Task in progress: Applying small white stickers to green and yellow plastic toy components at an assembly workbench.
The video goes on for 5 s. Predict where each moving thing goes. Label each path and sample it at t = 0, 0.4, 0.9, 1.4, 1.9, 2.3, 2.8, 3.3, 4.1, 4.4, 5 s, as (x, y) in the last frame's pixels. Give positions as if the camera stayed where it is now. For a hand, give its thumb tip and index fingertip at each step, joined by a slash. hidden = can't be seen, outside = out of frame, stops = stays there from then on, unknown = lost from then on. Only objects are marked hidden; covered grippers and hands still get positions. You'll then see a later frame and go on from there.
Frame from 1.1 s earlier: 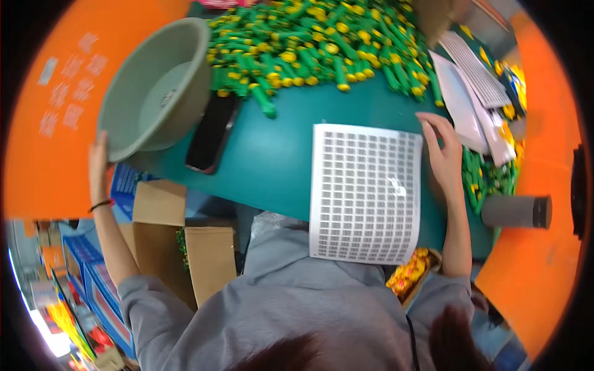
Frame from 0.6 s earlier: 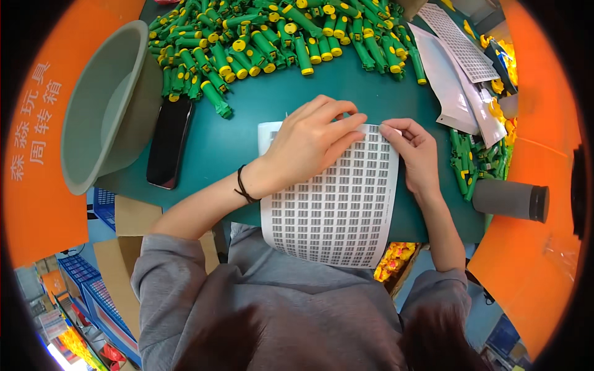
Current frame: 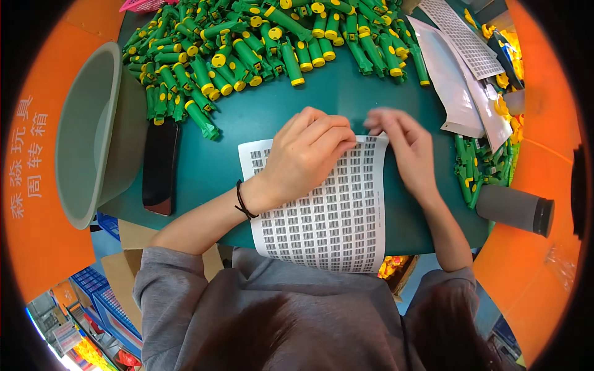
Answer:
white barcode sticker sheet: (318, 206) (313, 199) (309, 202) (309, 202) (309, 202) (309, 202) (309, 202) (309, 202) (314, 197) (316, 187) (314, 183)
green toy tube with yellow cap: (390, 57) (392, 64) (377, 102) (364, 130) (343, 139) (331, 148) (332, 150) (336, 150) (92, 154) stops
small white barcode sticker: hidden (339, 129) (324, 67) (341, 84) (343, 123) (347, 149) (344, 150) hidden hidden hidden hidden
left hand: (344, 144)/(348, 137) (337, 136)/(334, 121) (329, 125)/(310, 72) (343, 154)/(322, 79) (320, 123)/(320, 112) (332, 150)/(330, 141) (331, 151)/(329, 142) (346, 155)/(336, 159) (361, 145)/(362, 127) (363, 123)/(365, 111) (361, 116)/(361, 106)
right hand: (386, 114)/(376, 109) (405, 71)/(410, 64) (378, 116)/(378, 92) (371, 149)/(366, 111) (359, 157)/(359, 123) (351, 165)/(349, 133) (347, 167)/(345, 136) (353, 168)/(348, 136) (385, 132)/(380, 130) (384, 121)/(379, 119) (378, 66)/(384, 57)

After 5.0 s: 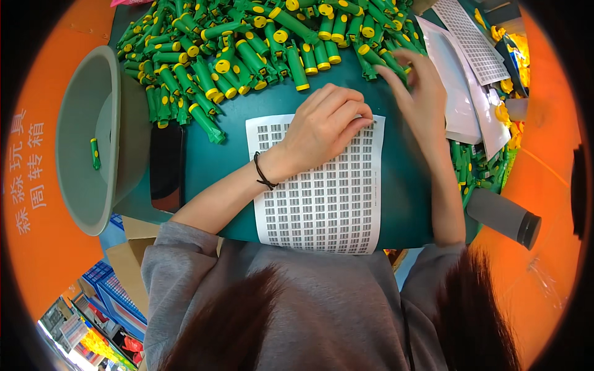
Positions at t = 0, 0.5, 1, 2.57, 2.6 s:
green toy tube with yellow cap: (377, 61) (349, 115) (342, 137) (93, 151) (93, 151)
small white barcode sticker: (370, 121) (344, 77) (366, 136) hidden hidden
left hand: (365, 122)/(365, 114) (350, 126)/(330, 75) (351, 136)/(352, 131) (261, 143)/(245, 122) (266, 143)/(250, 120)
right hand: (384, 71)/(392, 62) (371, 124)/(368, 93) (365, 151)/(370, 123) (381, 133)/(386, 113) (383, 133)/(387, 113)

